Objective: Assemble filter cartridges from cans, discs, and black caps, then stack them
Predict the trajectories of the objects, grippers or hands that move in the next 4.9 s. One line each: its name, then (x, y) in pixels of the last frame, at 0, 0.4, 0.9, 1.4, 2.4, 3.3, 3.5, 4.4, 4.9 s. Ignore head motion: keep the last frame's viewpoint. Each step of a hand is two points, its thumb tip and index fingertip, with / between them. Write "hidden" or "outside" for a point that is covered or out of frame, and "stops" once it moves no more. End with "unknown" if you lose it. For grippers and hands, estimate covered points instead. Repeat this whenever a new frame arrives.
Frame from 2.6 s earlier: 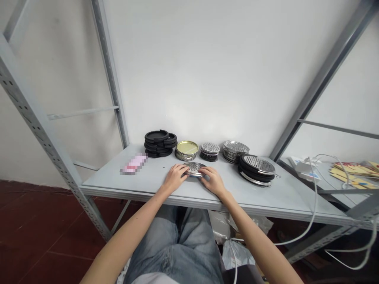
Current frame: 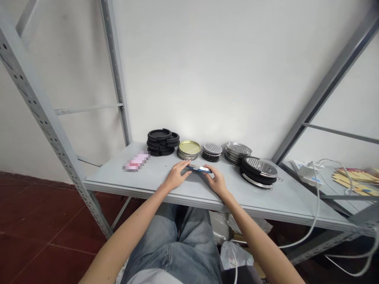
left hand: (191, 171)/(192, 161) (187, 168)/(189, 161) (191, 174)/(191, 165) (189, 177)/(192, 169) (153, 143)/(146, 137) (148, 158)/(142, 154) (148, 158)/(141, 153) (167, 138)/(166, 136) (165, 136)/(166, 135)
right hand: (205, 172)/(204, 166) (205, 173)/(204, 167) (204, 175)/(201, 170) (201, 178)/(197, 174) (205, 177)/(204, 173) (204, 177)/(204, 175) (204, 177)/(203, 174) (201, 177)/(203, 167) (189, 156)/(189, 147)

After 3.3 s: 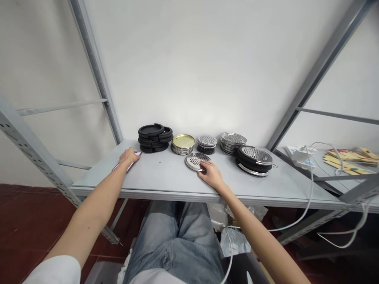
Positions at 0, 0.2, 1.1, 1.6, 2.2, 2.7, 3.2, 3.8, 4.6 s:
black plastic cap: (151, 129) (151, 129) (153, 130) (155, 130) (162, 127) (170, 159) (171, 168) (172, 167) (182, 166)
left hand: (140, 157)/(134, 153) (140, 157)/(132, 153) (159, 135)/(158, 133) (156, 133)/(158, 131) (157, 134)/(155, 125) (161, 160)/(159, 151) (163, 161)/(167, 157) (177, 179)/(178, 172) (181, 173)/(179, 156)
right hand: (199, 172)/(199, 170) (199, 172)/(198, 169) (197, 172)/(198, 162) (183, 152)/(182, 143) (170, 133)/(167, 133) (177, 175)/(170, 171) (184, 177)/(179, 169) (197, 171)/(198, 161) (198, 173)/(198, 165)

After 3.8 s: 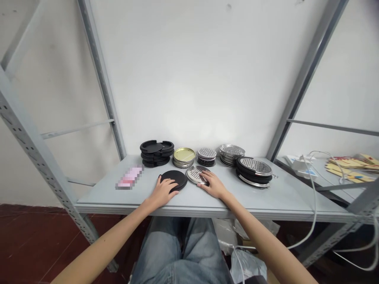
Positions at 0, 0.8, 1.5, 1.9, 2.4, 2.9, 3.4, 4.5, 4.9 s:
silver can with perforated lid: (198, 174) (197, 174) (193, 178) (189, 179) stops
black plastic cap: (174, 180) (183, 178) (188, 179) (186, 180) (190, 180) stops
left hand: (178, 192)/(179, 185) (182, 185)/(180, 168) (186, 185)/(183, 171) (186, 190)/(184, 172) (187, 190)/(185, 175) (187, 189)/(184, 169) (186, 182)/(181, 170) (187, 189)/(183, 170) (187, 190)/(183, 169)
right hand: (198, 183)/(199, 173) (199, 185)/(199, 177) (208, 174)/(206, 169) (203, 178)/(201, 173) (198, 184)/(199, 172) stops

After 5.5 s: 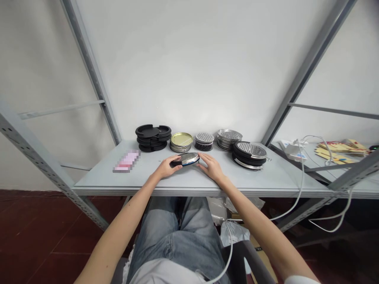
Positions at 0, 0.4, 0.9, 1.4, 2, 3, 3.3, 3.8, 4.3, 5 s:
silver can with perforated lid: (188, 159) (189, 161) (188, 162) (186, 161) (188, 159) (188, 158) (187, 158) (185, 158) (189, 162) (228, 141)
black plastic cap: (184, 162) (185, 163) (184, 164) (184, 164) (186, 163) (187, 162) (186, 162) (184, 162) (191, 166) (233, 146)
left hand: (182, 166)/(181, 157) (184, 171)/(182, 158) (184, 175)/(181, 158) (184, 171)/(181, 158) (178, 165)/(181, 157) (180, 165)/(181, 158) (180, 168)/(180, 159) (182, 171)/(179, 158) (179, 168)/(183, 162) (171, 161)/(170, 155)
right hand: (197, 165)/(197, 153) (199, 164)/(197, 155) (206, 164)/(202, 160) (195, 166)/(192, 160) (200, 164)/(196, 155) (198, 164)/(197, 156) (196, 168)/(198, 154) (190, 168)/(186, 162) (195, 176)/(192, 165) (236, 152)/(236, 144)

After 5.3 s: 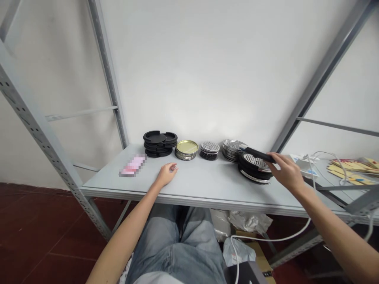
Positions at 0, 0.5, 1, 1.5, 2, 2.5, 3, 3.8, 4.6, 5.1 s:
left hand: (177, 168)/(177, 165) (177, 168)/(178, 167) (178, 170)/(179, 168) (178, 170)/(179, 168) (178, 170)/(180, 169) (178, 170)/(180, 170) (178, 170)/(179, 170) (178, 170)/(180, 170) (179, 171)/(180, 171) (185, 170)/(184, 166)

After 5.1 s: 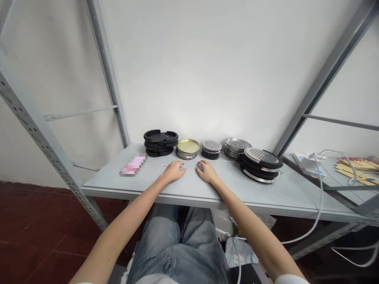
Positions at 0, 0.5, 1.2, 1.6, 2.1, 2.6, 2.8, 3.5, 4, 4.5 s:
shallow gold-lined can: (188, 145) (188, 145) (188, 145) (188, 146) (189, 147) (195, 158) (199, 161) (209, 158) (212, 160) (208, 161)
shallow silver can: hidden hidden hidden hidden hidden (193, 165) (196, 169) (199, 169) (192, 160) (187, 148)
left hand: (185, 170)/(184, 165) (186, 171)/(186, 167) (185, 170)/(185, 167) (185, 170)/(185, 167) (184, 170)/(185, 167) (183, 169)/(184, 167) (182, 167)/(183, 165) (192, 175)/(196, 175) (181, 168)/(186, 171) (184, 155)/(187, 157)
right hand: (197, 168)/(197, 165) (197, 170)/(196, 166) (197, 167)/(196, 161) (191, 155)/(188, 151) (194, 153)/(191, 152) (203, 166)/(199, 164) (206, 170)/(203, 169) (218, 163)/(218, 160) (221, 163)/(221, 160) (214, 165)/(212, 162)

